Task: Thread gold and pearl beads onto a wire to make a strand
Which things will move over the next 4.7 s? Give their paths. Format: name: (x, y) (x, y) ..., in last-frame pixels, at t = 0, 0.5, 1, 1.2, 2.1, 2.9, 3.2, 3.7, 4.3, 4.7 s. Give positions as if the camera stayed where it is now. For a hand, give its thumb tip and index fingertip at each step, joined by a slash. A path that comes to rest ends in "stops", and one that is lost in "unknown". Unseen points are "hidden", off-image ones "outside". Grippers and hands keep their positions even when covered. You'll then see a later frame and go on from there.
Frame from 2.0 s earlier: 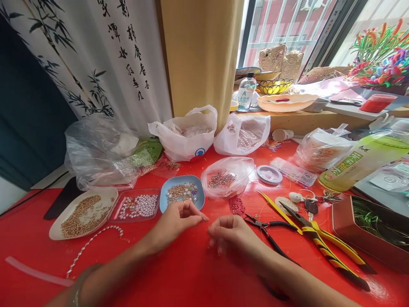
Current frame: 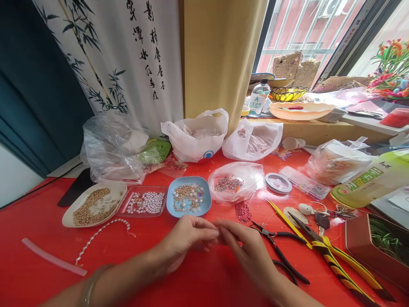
thin beading wire with small gold bead: (218, 229) (217, 229) (216, 230) (215, 231) (215, 236) stops
left hand: (220, 233)/(221, 237) (219, 232)/(217, 237) (217, 234)/(215, 238) (216, 234)/(215, 238) (215, 237)/(213, 240) stops
right hand: (220, 228)/(212, 233) (224, 231)/(213, 230) (225, 235)/(214, 229) (225, 237)/(218, 238) (227, 237)/(220, 246) (225, 238)/(217, 241) (224, 238)/(216, 242) (223, 235)/(214, 239) (224, 234)/(214, 235) (222, 234)/(214, 232)

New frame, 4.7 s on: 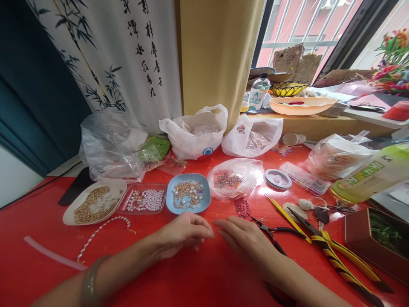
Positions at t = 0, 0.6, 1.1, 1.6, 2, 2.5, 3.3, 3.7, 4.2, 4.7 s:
right hand: (222, 230)/(213, 227) (225, 233)/(217, 234) (225, 234)/(224, 244) (226, 235)/(226, 246) (226, 232)/(227, 244) (226, 232)/(226, 244) (225, 235)/(227, 246) (226, 234)/(227, 246) (225, 233)/(225, 242) (226, 231)/(223, 241)

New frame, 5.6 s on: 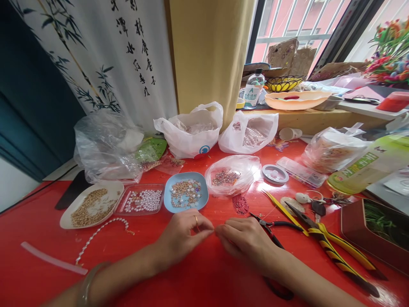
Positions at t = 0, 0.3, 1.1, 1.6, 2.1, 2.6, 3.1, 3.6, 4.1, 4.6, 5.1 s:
thin beading wire with small gold bead: (214, 229) (214, 227) (212, 228) (215, 229) (214, 232) (210, 235) (210, 234) (210, 237) (212, 235) (211, 232) (213, 229)
left hand: (212, 230)/(214, 233) (210, 228)/(215, 228) (209, 231)/(210, 238) (210, 232)/(213, 240) (212, 236)/(214, 234) (211, 239)/(212, 240) (214, 236)/(212, 239) (213, 237)/(211, 240) (214, 235)/(212, 236) (211, 232)/(212, 232) (209, 229)/(212, 230)
right hand: (223, 229)/(221, 241) (222, 228)/(221, 238) (221, 231)/(217, 233) (226, 229)/(223, 237) (224, 230)/(220, 239) (218, 234)/(218, 242) (221, 232)/(220, 238) (238, 212)/(235, 209) (280, 257)/(283, 242) (277, 246)/(276, 228) (273, 236)/(273, 219)

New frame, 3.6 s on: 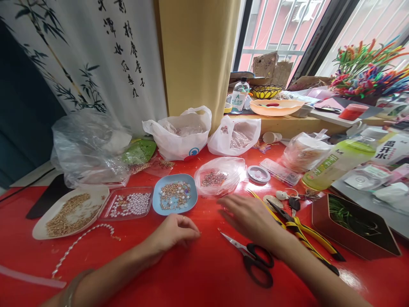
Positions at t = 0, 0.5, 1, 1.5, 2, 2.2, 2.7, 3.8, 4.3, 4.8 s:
thin beading wire with small gold bead: (199, 235) (200, 233) (200, 230) (201, 228) (199, 225) (197, 223) (150, 167) (143, 165) (199, 213) (200, 214)
small black-handled pliers: (252, 222) (252, 222) (252, 222) (253, 222) (265, 217) (272, 214) (257, 216) (248, 205) (243, 198) (222, 206)
black-handled scissors: (248, 253) (248, 253) (248, 253) (248, 253) (248, 253) (248, 253) (248, 253) hidden hidden (259, 217)
left hand: (201, 235)/(199, 238) (202, 233)/(200, 235) (200, 231)/(200, 231) (197, 227)/(201, 229) (197, 223)/(199, 228) (197, 220)/(198, 225) (146, 171)/(147, 167) (142, 169)/(143, 165) (197, 212)/(195, 217) (199, 215)/(199, 220)
right hand: (224, 210)/(222, 207) (261, 249)/(264, 235) (259, 239)/(259, 223) (256, 231)/(256, 215) unknown

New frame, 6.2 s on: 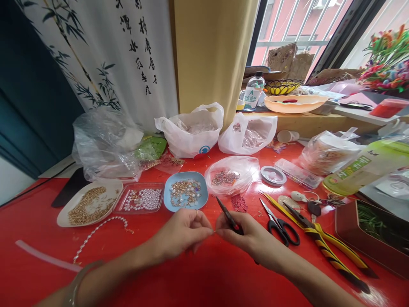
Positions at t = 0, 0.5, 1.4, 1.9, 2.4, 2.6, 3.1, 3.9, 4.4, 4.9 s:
thin beading wire with small gold bead: (214, 231) (214, 233) (214, 230) (209, 219) (204, 207) (203, 206) (203, 207) (207, 212) (213, 227) (213, 229)
small black-handled pliers: (232, 222) (229, 221) (229, 225) (236, 209) (227, 219) (218, 227) (217, 229) (232, 215) (228, 218) (224, 230)
left hand: (213, 230)/(209, 235) (212, 233)/(208, 237) (212, 229)/(207, 231) (207, 219)/(203, 224) (201, 207)/(195, 213) (200, 204)/(196, 210) (200, 205)/(198, 213) (204, 214)/(203, 222) (209, 229)/(209, 237) (213, 227)/(204, 233)
right hand: (218, 231)/(222, 236) (217, 231)/(222, 239) (219, 227)/(222, 237) (233, 223)/(230, 212) (228, 237)/(220, 229) (221, 250)/(220, 249) (218, 251)/(219, 250) (222, 226)/(217, 226) (216, 226)/(218, 232) (220, 230)/(221, 239)

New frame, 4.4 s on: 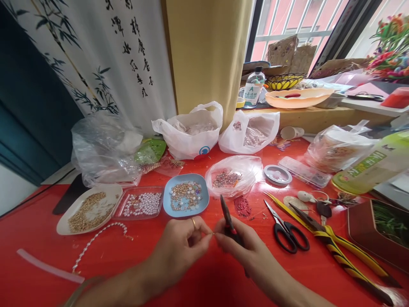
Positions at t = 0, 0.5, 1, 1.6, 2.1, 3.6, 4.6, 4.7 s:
thin beading wire with small gold bead: (213, 234) (213, 236) (212, 234) (204, 213) (204, 215) (205, 218) (213, 230) (214, 230)
small black-handled pliers: (229, 224) (225, 237) (230, 225) (217, 238) (217, 240) (220, 237) (210, 273) (210, 273)
left hand: (210, 235)/(209, 244) (214, 234)/(203, 241) (211, 231)/(205, 238) (201, 213)/(198, 220) (202, 216)/(201, 225) (203, 217)/(208, 218) (209, 230)/(215, 240) (209, 231)/(214, 240)
right hand: (216, 234)/(219, 240) (221, 237)/(222, 248) (224, 228)/(222, 232) (221, 264)/(217, 261) (225, 267)/(216, 259) (225, 254)/(214, 255) (215, 240)/(207, 222) (215, 237)/(209, 229)

